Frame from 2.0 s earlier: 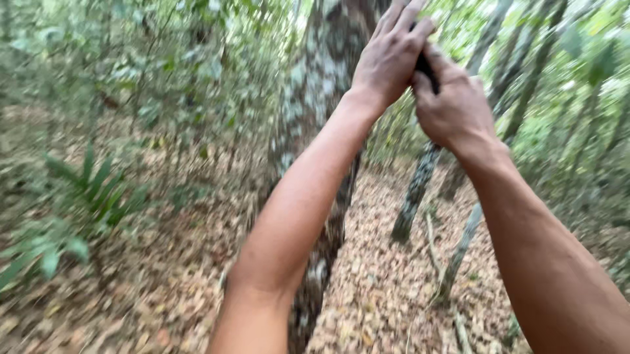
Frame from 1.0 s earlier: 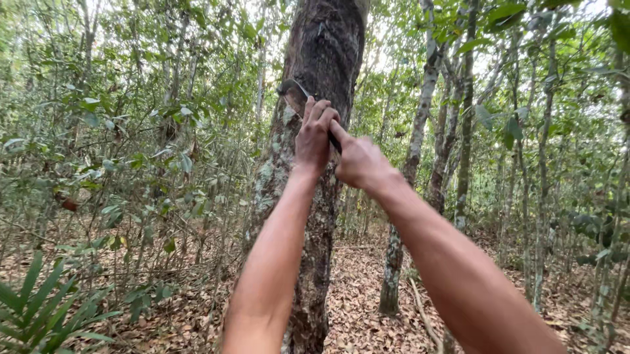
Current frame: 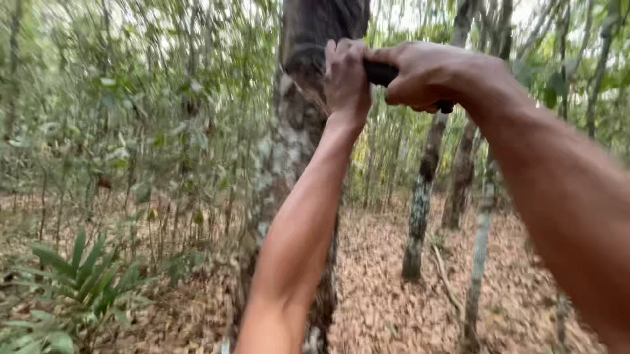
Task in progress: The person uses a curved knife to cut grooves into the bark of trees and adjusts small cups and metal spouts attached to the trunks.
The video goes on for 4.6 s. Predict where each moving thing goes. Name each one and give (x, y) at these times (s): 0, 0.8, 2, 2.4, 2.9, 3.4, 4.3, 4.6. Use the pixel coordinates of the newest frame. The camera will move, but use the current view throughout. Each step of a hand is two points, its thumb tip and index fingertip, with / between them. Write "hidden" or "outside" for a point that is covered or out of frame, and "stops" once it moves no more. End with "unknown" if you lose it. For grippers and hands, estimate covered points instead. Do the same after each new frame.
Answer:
curved tapping knife with black handle: (366, 69) (466, 57) (404, 117) (444, 121) (423, 128) (466, 130) (452, 139) (473, 127)
left hand: (363, 57)/(365, 61) (454, 45)/(461, 49) (397, 106)/(400, 102) (424, 115)/(430, 101) (410, 117)/(410, 115) (450, 116)/(445, 122) (430, 122)/(434, 121) (446, 117)/(453, 109)
right hand: (401, 99)/(372, 60) (529, 97)/(486, 57) (444, 152)/(425, 102) (498, 157)/(472, 116) (469, 164)/(450, 123) (509, 158)/(485, 126) (496, 164)/(475, 129) (521, 152)/(494, 123)

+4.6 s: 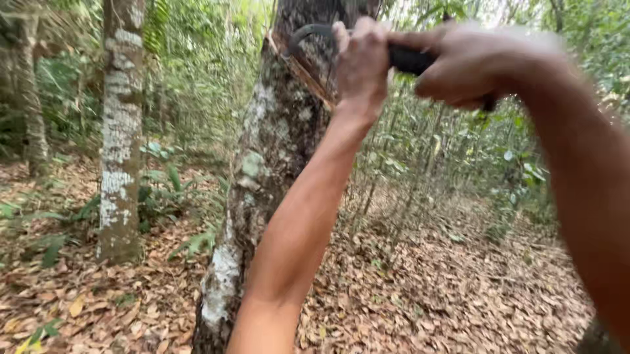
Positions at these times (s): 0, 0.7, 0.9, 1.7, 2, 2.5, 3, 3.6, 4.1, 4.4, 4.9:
curved tapping knife with black handle: (388, 55) (385, 95) (392, 85) (403, 101) (407, 114) (418, 125) (436, 140) (431, 144) (450, 149) (455, 150) (443, 149)
left hand: (376, 48)/(384, 32) (384, 70)/(384, 61) (384, 71)/(387, 62) (400, 88)/(406, 79) (402, 98)/(404, 98) (414, 112)/(418, 115) (428, 124)/(431, 120) (426, 129)/(425, 130) (435, 130)/(432, 136) (443, 136)/(442, 137) (432, 134)/(430, 139)
right hand: (439, 92)/(401, 41) (429, 127)/(397, 77) (429, 125)/(409, 75) (436, 144)/(422, 99) (438, 152)/(422, 108) (447, 161)/(437, 128) (463, 172)/(450, 140) (462, 174)/(451, 144) (479, 176)/(470, 147) (478, 176)/(468, 148) (466, 173)/(458, 146)

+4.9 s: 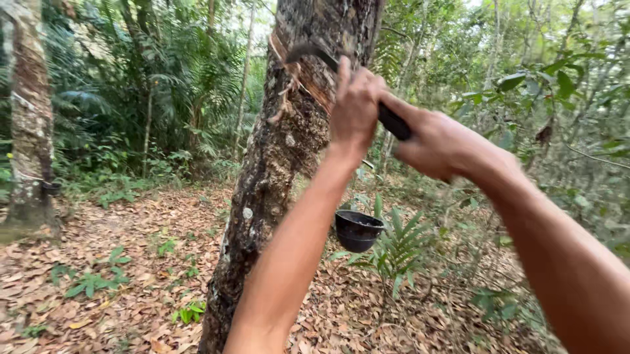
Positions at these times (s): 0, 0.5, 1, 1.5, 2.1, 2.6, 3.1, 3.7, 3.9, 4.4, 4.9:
curved tapping knife with black handle: (372, 100) (415, 116) (408, 84) (391, 105) (430, 120) (427, 136) (451, 138) (435, 145) (441, 143) stops
thin strip of dried latex: (286, 96) (286, 96) (288, 73) (316, 95) (346, 100) (335, 101) (349, 103) (339, 103) (339, 104) (342, 103) (343, 110)
left hand: (374, 82)/(376, 92) (416, 102)/(422, 92) (318, 64)/(274, 42) (389, 118)/(381, 124) (440, 122)/(435, 126) (432, 120)/(423, 127) (452, 130)/(446, 131) (432, 132)/(425, 126) (437, 132)/(430, 130) (438, 132)/(429, 129) (433, 137)/(427, 129)
right hand: (404, 145)/(389, 90) (456, 166)/(439, 112) (434, 144)/(429, 84) (426, 160)/(413, 107) (464, 170)/(443, 123) (460, 179)/(443, 133) (477, 169)/(465, 134) (460, 178)/(445, 140) (466, 174)/(451, 143) (460, 170)/(453, 138) (468, 176)/(454, 147)

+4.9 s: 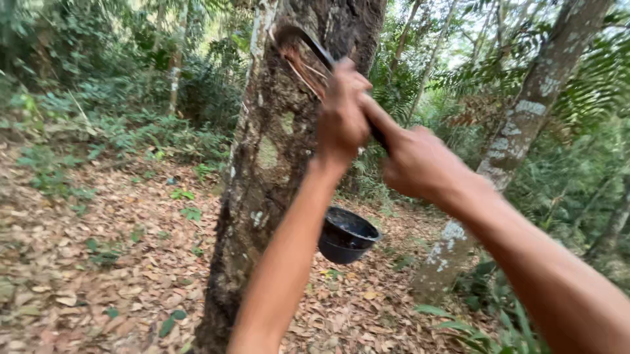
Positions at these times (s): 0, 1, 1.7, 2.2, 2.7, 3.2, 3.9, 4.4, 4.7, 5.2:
curved tapping knife with black handle: (352, 96) (445, 136) (457, 146) (398, 117) (411, 120) (430, 127) (425, 131) (437, 138) (429, 142) (428, 140)
thin strip of dried latex: (313, 71) (395, 124) (365, 110) (351, 103) (370, 125) (389, 135) (390, 134) (403, 146) (400, 145) (398, 147)
left hand: (349, 81)/(353, 73) (445, 130)/(441, 127) (349, 102)/(352, 104) (391, 106)/(387, 126) (413, 110)/(401, 133) (442, 120)/(416, 133) (428, 126)/(414, 140) (445, 134)/(422, 148) (439, 135)/(414, 147) (437, 139)/(414, 149)
right hand: (393, 149)/(367, 95) (489, 186)/(464, 136) (491, 206)/(474, 152) (435, 192)/(424, 132) (458, 184)/(443, 134) (473, 183)/(458, 147) (459, 181)/(449, 145) (475, 186)/(461, 153) (460, 186)/(448, 154) (461, 186)/(449, 153)

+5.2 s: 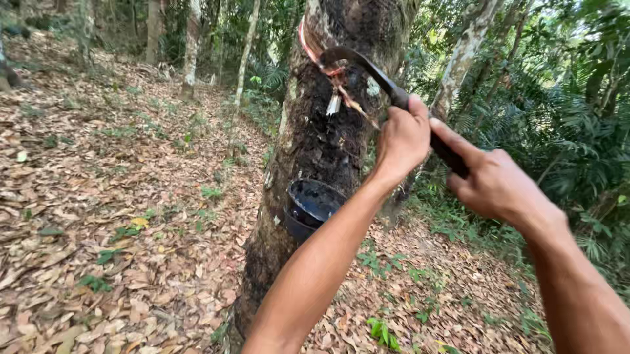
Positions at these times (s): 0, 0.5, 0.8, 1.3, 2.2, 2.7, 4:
curved tapping knife with black handle: (400, 98) (402, 106) (398, 94) (440, 118) (419, 96) (404, 95) (449, 61)
thin strip of dried latex: (355, 106) (360, 109) (354, 103) (384, 126) (369, 103) (352, 116) (354, 109)
left hand: (416, 98)/(407, 122) (419, 102)/(407, 121) (414, 87)/(414, 118) (461, 113)/(446, 141) (435, 81)/(439, 115) (415, 83)/(432, 108) (370, 59)/(340, 67)
right hand: (457, 181)/(444, 125) (454, 182)/(437, 125) (472, 175)/(448, 124) (514, 208)/(497, 147) (516, 173)/(474, 109) (488, 185)/(455, 126) (451, 158)/(480, 87)

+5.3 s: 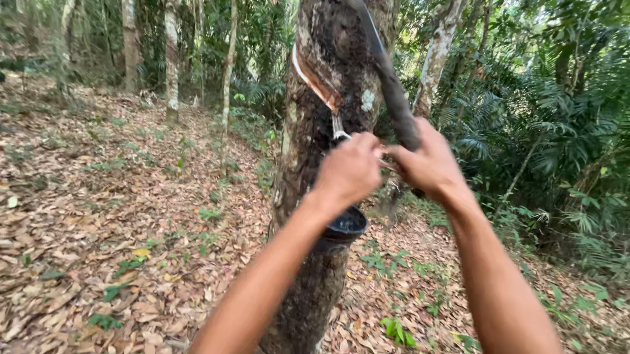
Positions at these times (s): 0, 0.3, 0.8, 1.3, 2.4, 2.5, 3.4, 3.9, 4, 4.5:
curved tapping knife with black handle: (387, 79) (403, 126) (426, 124) (440, 110) (432, 127) (434, 128) (553, 237) (407, 338) (377, 351) outside
thin strip of dried latex: (382, 157) (363, 155) (389, 148) (404, 141) (403, 150) (404, 151) (516, 307) (398, 353) outside outside
left hand: (374, 152)/(372, 150) (411, 154)/(389, 146) (443, 119)/(443, 139) (457, 102)/(467, 129) (451, 125)/(449, 148) (454, 123)/(448, 139) (499, 237)/(502, 256) (315, 312)/(310, 339) (292, 322)/(284, 348) outside
right hand: (389, 152)/(399, 139) (428, 188)/(436, 139) (483, 185)/(463, 135) (529, 167)/(492, 118) (495, 185)/(473, 138) (496, 180)/(473, 133) (527, 298)/(527, 295) outside outside outside

